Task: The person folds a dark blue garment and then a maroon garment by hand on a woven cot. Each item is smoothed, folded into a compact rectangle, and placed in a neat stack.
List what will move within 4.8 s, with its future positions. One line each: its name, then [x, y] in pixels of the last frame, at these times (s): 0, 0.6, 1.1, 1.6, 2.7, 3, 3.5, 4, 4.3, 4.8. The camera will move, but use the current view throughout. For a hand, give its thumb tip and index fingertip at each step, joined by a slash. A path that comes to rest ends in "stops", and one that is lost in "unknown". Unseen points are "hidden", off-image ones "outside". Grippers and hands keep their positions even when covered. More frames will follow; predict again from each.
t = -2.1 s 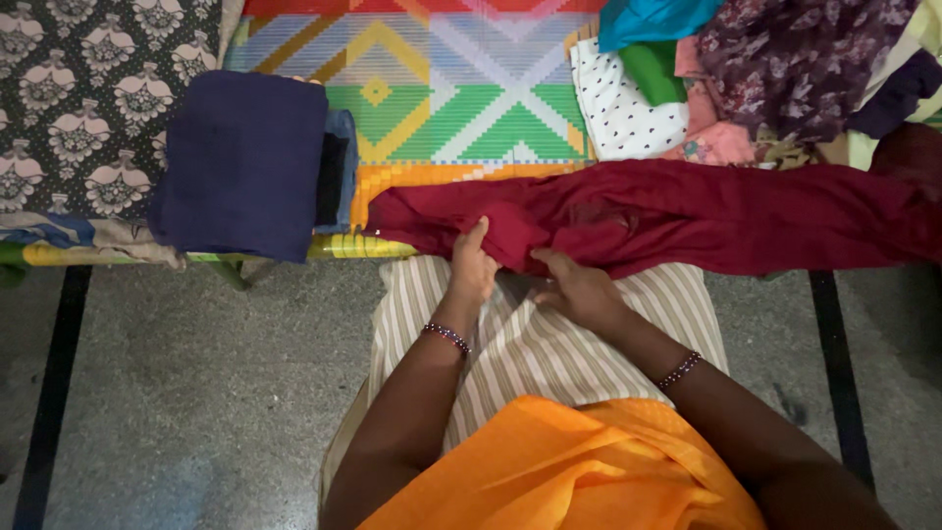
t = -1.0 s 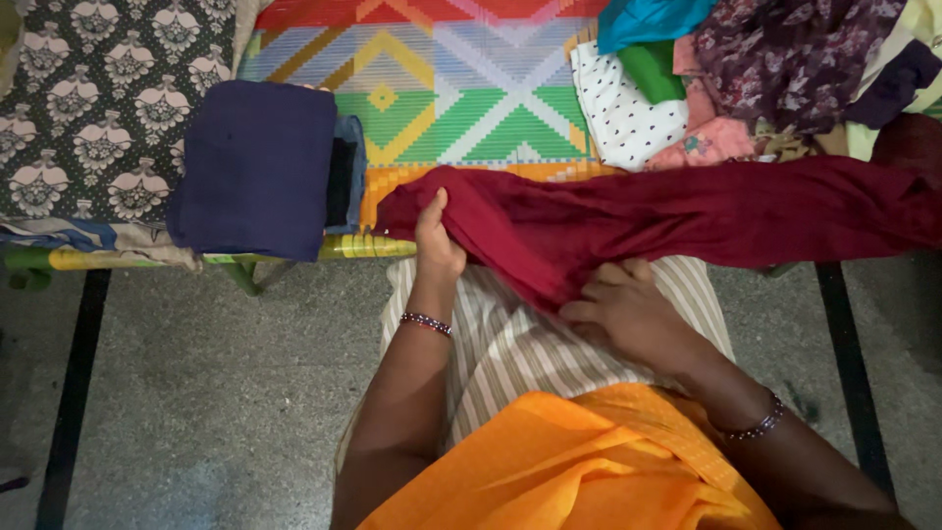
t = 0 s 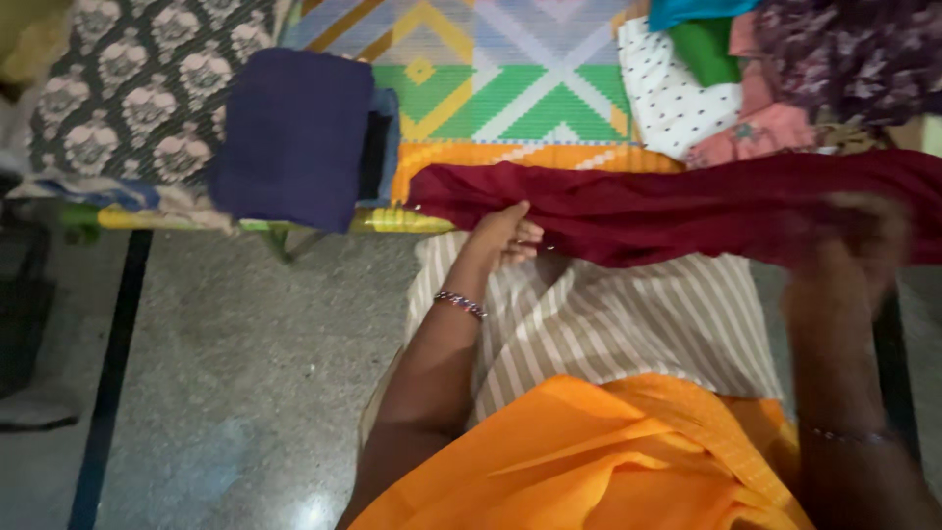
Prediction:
maroon garment: [706, 211] [728, 221] [754, 221] [780, 218] [744, 224] [806, 217] [800, 196] [797, 198] [788, 194] [787, 216]
left hand: [521, 206]/[532, 230] [659, 247]/[657, 148] outside outside [450, 36]/[425, 49] [667, 227]/[657, 148] [640, 205]/[650, 186] [641, 210]/[650, 189] [639, 207]/[644, 186] [609, 199]/[618, 174]
right hand: [811, 242]/[835, 221] [731, 177]/[746, 131] [652, 210]/[660, 196] [657, 211]/[673, 186] [728, 187]/[724, 172] [668, 206]/[657, 191] [763, 210]/[775, 208] [738, 226]/[747, 215] [772, 217]/[777, 205] [858, 217]/[853, 200]

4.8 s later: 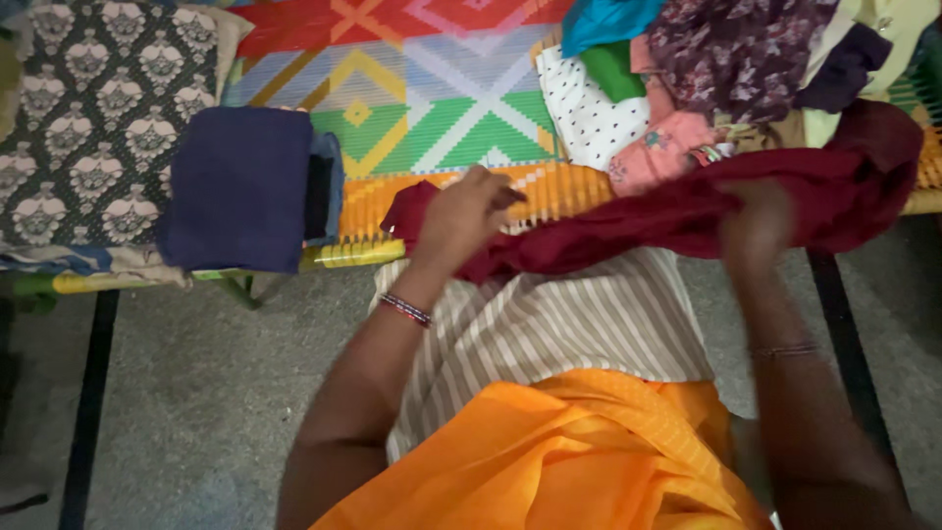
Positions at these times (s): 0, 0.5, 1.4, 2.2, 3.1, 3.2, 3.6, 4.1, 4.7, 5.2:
maroon garment: [670, 215] [638, 215] [611, 136] [598, 222] [567, 218] [580, 217] [586, 223] [577, 226] [584, 222] [591, 220]
left hand: [507, 220]/[511, 197] [287, 146]/[303, 134] [201, 75]/[194, 75] [277, 315]/[250, 264] [409, 193]/[418, 182] [364, 186]/[365, 181] [396, 198]/[371, 210] [341, 221]/[333, 221] [400, 217]/[354, 209] [434, 243]/[389, 250]
right hand: [740, 208]/[733, 193] [871, 176]/[863, 168] [790, 115]/[793, 114] [707, 309]/[712, 303] [570, 220]/[566, 195] [608, 220]/[603, 197] [675, 221]/[678, 220] [671, 207]/[670, 191] [652, 197]/[647, 170] [486, 228]/[481, 194]

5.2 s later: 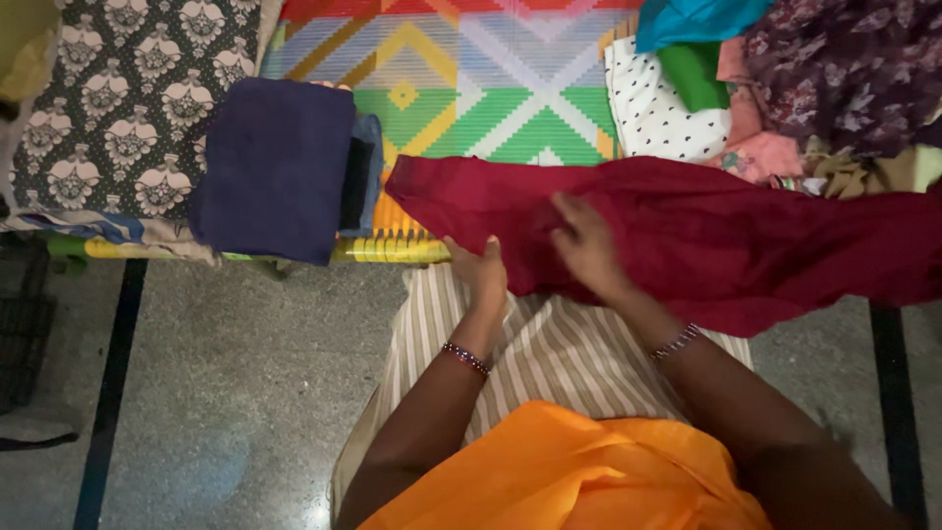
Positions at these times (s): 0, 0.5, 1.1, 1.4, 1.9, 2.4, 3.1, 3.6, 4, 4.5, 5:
maroon garment: [677, 238] [701, 239] [704, 239] [693, 242] [693, 242] [702, 240] [788, 146] [835, 53] [828, 25] [738, 223] [709, 188]
left hand: [494, 240]/[445, 241] [512, 243]/[510, 241] [463, 226]/[456, 218] [421, 212]/[420, 210] [413, 207]/[407, 191] [403, 199]/[396, 177] outside outside [300, 36]/[269, 13] [407, 237]/[384, 218] [381, 195]/[383, 195]
right hand: [555, 232]/[557, 197] [574, 275]/[567, 238] [698, 321]/[707, 287] [765, 310]/[769, 288] [772, 292]/[784, 271] [906, 281]/[926, 270] outside outside outside outside outside

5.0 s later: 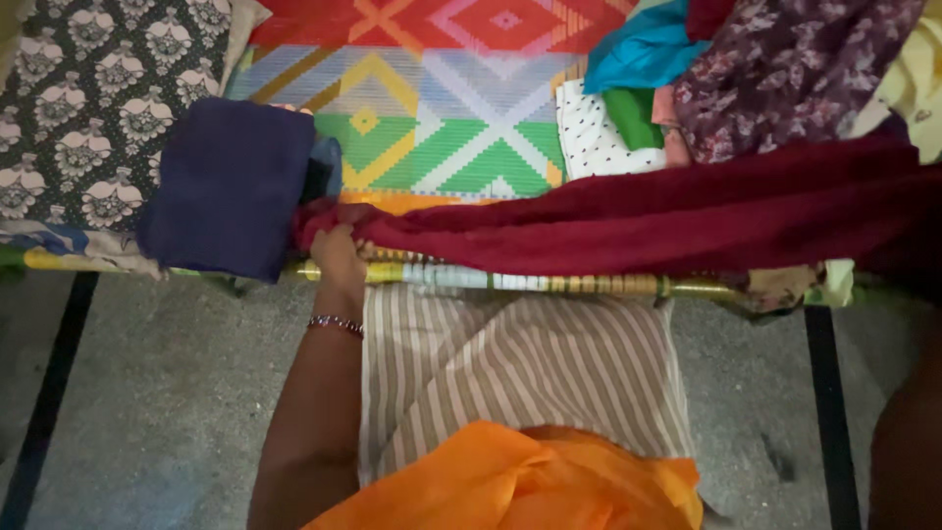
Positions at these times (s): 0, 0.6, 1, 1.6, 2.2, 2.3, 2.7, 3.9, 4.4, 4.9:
maroon garment: [648, 224] [603, 233] [577, 236] [583, 239] [546, 227] [545, 229] [522, 238] [530, 230] [647, 227] [666, 230]
left hand: [339, 219]/[342, 220] [323, 238]/[311, 244] [331, 245]/[316, 246] [314, 199]/[304, 191] [206, 207]/[190, 186] [208, 209]/[194, 188] [237, 224]/[230, 201] [265, 197]/[235, 176] [549, 289]/[569, 255] [429, 260]/[435, 224]
right hand: [867, 215]/[918, 179] [654, 204]/[673, 181] [484, 274]/[483, 241] [502, 288]/[487, 266] [484, 258]/[489, 229] [489, 255]/[494, 228] [525, 223]/[524, 204] [461, 244]/[466, 212] [639, 213]/[604, 200] [605, 231]/[647, 198]

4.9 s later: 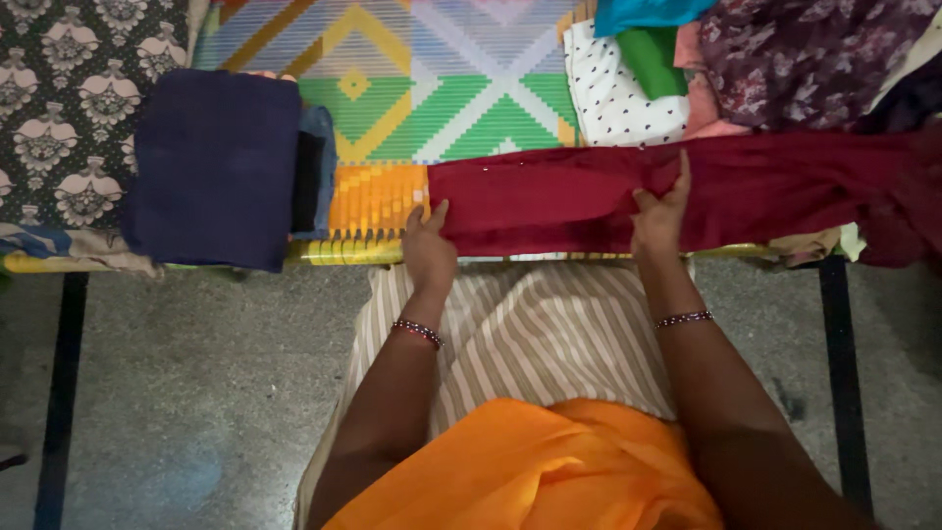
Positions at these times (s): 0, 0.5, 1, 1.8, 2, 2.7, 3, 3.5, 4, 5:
maroon garment: [699, 194] [701, 201] [716, 190] [625, 192] [597, 205] [554, 210] [596, 217] [579, 219] [579, 218] [582, 208]
left hand: [441, 241]/[444, 202] [449, 204]/[421, 206] [466, 146]/[477, 134] [343, 160]/[346, 103] [308, 157]/[313, 104] [297, 182]/[260, 145] [433, 225]/[433, 179] [503, 284]/[503, 235] [508, 283]/[505, 230] [360, 196]/[337, 194]
right hand: [629, 198]/[675, 158] [556, 234]/[581, 191] [527, 277]/[527, 249] [883, 220]/[866, 181] [838, 203]/[892, 201] [638, 257]/[663, 227] [632, 253]/[657, 232] [651, 234]/[656, 219] [706, 237]/[707, 213] [788, 187]/[835, 165]

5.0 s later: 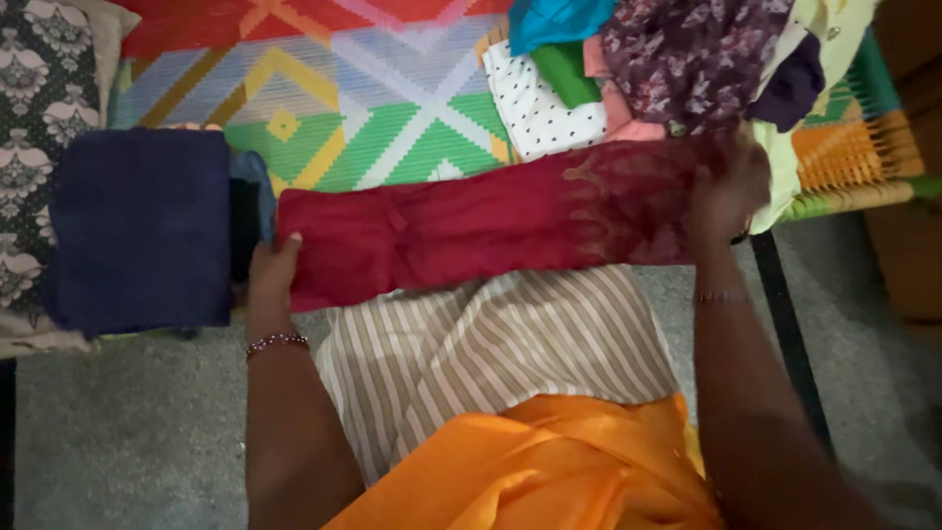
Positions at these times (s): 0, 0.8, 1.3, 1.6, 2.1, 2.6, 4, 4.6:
maroon garment: [523, 218] [530, 222] [518, 229] [519, 231] [520, 235] [530, 235] [579, 217] [577, 218]
left hand: [300, 238]/[278, 238] [275, 255]/[278, 252] [266, 277]/[262, 275] [279, 276]/[233, 279] [366, 271]/[339, 234] [367, 216]/[342, 205] [417, 294]/[403, 278] [402, 311]/[407, 306]
right hand: [708, 171]/[743, 146] [729, 194]/[772, 184] [731, 195]/[735, 170] [720, 197]/[732, 184] [566, 240]/[599, 199] [503, 230]/[482, 221] [608, 205]/[607, 192] [613, 187]/[610, 169]

